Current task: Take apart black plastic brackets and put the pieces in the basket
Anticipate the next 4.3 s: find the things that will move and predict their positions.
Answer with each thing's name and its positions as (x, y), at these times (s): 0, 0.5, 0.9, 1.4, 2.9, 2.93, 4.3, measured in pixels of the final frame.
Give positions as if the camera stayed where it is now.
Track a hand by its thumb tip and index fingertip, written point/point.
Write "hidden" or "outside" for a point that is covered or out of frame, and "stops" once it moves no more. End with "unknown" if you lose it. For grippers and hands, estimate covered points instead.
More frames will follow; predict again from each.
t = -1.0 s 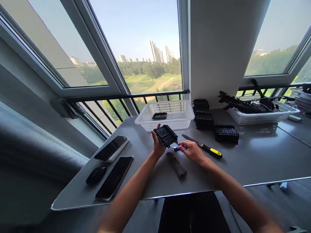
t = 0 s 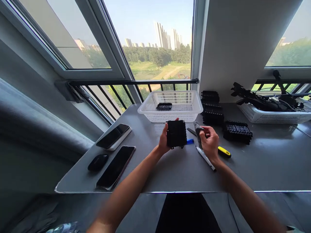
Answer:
black plastic bracket plate: (176, 133) (181, 138) (181, 138) (179, 136) (184, 140) stops
gray cloth: (199, 134) (194, 139) (192, 145) (194, 142) (191, 139) (191, 139) (192, 148)
left hand: (167, 123)/(178, 119) (173, 126)/(185, 123) (171, 125)/(182, 122) (170, 124)/(181, 121) (179, 130)/(187, 124) (179, 130)/(188, 125) (181, 129)/(190, 126)
right hand: (200, 131)/(198, 129) (192, 135)/(191, 131) (190, 139)/(185, 130) (194, 136)/(189, 128) (192, 137)/(187, 128) (191, 137)/(187, 128) (192, 139)/(187, 133)

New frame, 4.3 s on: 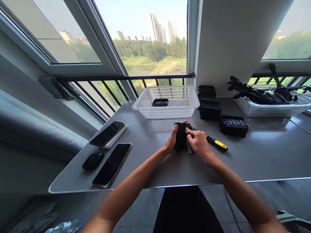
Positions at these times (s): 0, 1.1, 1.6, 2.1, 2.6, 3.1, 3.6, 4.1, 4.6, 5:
black plastic bracket plate: (182, 137) (182, 136) (183, 137) (180, 133) (182, 137) (182, 137) (178, 131) (175, 129) (174, 128) (176, 130)
gray cloth: (189, 142) (185, 140) (187, 143) (185, 147) (185, 143) (185, 143) (182, 148) (181, 149) (185, 139) (182, 140)
left hand: (177, 124)/(187, 121) (176, 126)/(184, 120) (177, 124)/(186, 120) (173, 122)/(181, 117) (175, 125)/(189, 123) (175, 125)/(189, 122) (167, 121)/(181, 118) (164, 120)/(177, 116) stops
right hand: (189, 134)/(184, 128) (186, 134)/(181, 124) (188, 135)/(182, 127) (184, 139)/(177, 134) (186, 135)/(179, 127) (185, 135)/(177, 127) (181, 141)/(172, 136) (181, 145)/(170, 142) (187, 139)/(181, 139) (183, 143)/(174, 137)

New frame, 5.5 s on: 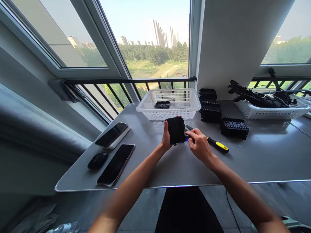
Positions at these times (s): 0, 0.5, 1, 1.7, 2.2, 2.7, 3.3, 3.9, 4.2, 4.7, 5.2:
black plastic bracket plate: (176, 130) (177, 129) (186, 136) (181, 131) (181, 133) (181, 132) (179, 133) (179, 134) (181, 135) (179, 133) (173, 130)
gray cloth: (187, 135) (190, 151) (186, 146) (188, 152) (193, 144) (184, 151) (183, 138) (194, 133) (194, 134) (191, 135) (195, 133)
left hand: (166, 121)/(178, 117) (165, 120)/(177, 116) (178, 128)/(190, 125) (168, 121)/(181, 118) (171, 122)/(184, 119) (172, 122)/(183, 120) (177, 123)/(181, 126) (181, 127)/(180, 125) (184, 129)/(182, 125) (179, 124)/(178, 123) (174, 121)/(172, 121)
right hand: (189, 139)/(183, 135) (187, 141)/(181, 141) (187, 135)/(181, 127) (184, 143)/(175, 139) (193, 134)/(185, 129) (182, 145)/(172, 137) (188, 140)/(178, 132) (191, 131)/(186, 126) (191, 131)/(187, 124) (188, 135)/(182, 129) (190, 134)/(186, 128)

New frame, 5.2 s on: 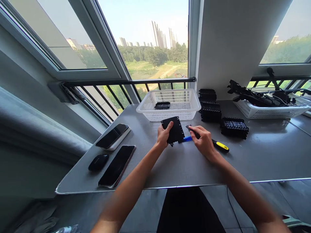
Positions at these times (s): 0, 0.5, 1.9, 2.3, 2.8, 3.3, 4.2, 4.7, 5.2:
black plastic bracket plate: (173, 130) (185, 139) (181, 136) (174, 131) (188, 143) (177, 130) (186, 136) (176, 124) (185, 125)
gray cloth: (195, 133) (197, 131) (187, 138) (190, 140) (192, 135) (184, 149) (185, 144) (195, 134) (201, 132)
left hand: (174, 122)/(172, 122) (186, 129)/(185, 130) (177, 124)/(180, 128) (170, 120)/(174, 123) (183, 128)/(187, 132) (167, 121)/(173, 124) (171, 124)/(185, 129) (171, 121)/(173, 121) (182, 130)/(181, 122)
right hand: (191, 134)/(187, 128) (193, 130)/(190, 123) (185, 138)/(180, 134) (184, 140)/(179, 137) (188, 133)/(184, 128) (179, 149)/(174, 151) (181, 143)/(176, 143) (189, 133)/(189, 130) (202, 124)/(204, 123)

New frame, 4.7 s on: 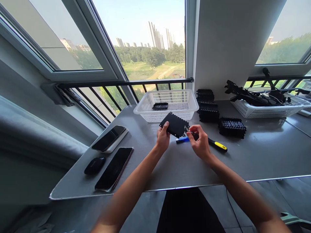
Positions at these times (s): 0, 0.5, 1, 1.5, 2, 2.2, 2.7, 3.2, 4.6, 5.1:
black plastic bracket plate: (174, 125) (183, 125) (186, 139) (183, 135) (178, 130) (174, 129) (175, 126) (179, 131) (181, 124) (182, 124)
gray cloth: (193, 135) (199, 132) (202, 127) (198, 131) (192, 135) (190, 138) (195, 151) (186, 149) stops
white marker pen: hidden (207, 160) (207, 160) (207, 160) (207, 160) (207, 160) (207, 160) (207, 160) (203, 146) (202, 132)
left hand: (169, 122)/(171, 121) (180, 131)/(179, 123) (189, 136)/(187, 131) (185, 131)/(183, 126) (176, 125)/(176, 123) (174, 124)/(173, 122) (176, 129)/(172, 129) (175, 132)/(176, 133) (177, 127)/(177, 124) (178, 127)/(177, 124)
right hand: (187, 133)/(187, 130) (200, 124)/(202, 123) (198, 125)/(198, 121) (194, 128)/(190, 123) (187, 134)/(182, 130) (186, 138)/(181, 136) (187, 137)/(183, 140) (188, 132)/(184, 132) (198, 142)/(200, 145) (202, 123)/(197, 122)

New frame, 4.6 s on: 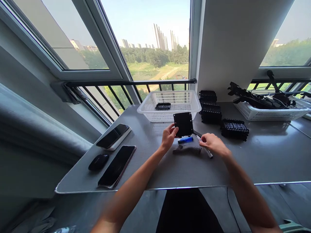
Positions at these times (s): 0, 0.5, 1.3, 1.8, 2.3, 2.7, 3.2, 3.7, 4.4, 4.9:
black plastic bracket plate: (183, 124) (184, 124) (190, 127) (190, 128) (187, 127) (188, 129) (192, 131) (193, 132) (174, 124) (180, 130)
white marker pen: (205, 147) (204, 132) (201, 130) (199, 132) (201, 135) (201, 133) (202, 130) (207, 129) (191, 129) (195, 133)
left hand: (180, 127)/(179, 124) (180, 128)/(179, 124) (185, 131)/(184, 128) (186, 131)/(184, 127) (184, 130)/(183, 126) (185, 130)/(184, 127) (188, 133)/(187, 129) (189, 133)/(189, 129) (169, 124)/(171, 125) (173, 126)/(173, 126)
right hand: (200, 143)/(202, 146) (204, 124)/(200, 123) (193, 133)/(193, 136) (193, 135)/(193, 137) (194, 134)/(193, 133) (194, 133)/(193, 132) (199, 130)/(196, 123) (202, 129)/(199, 123) (197, 136)/(190, 128) (197, 131)/(193, 125)

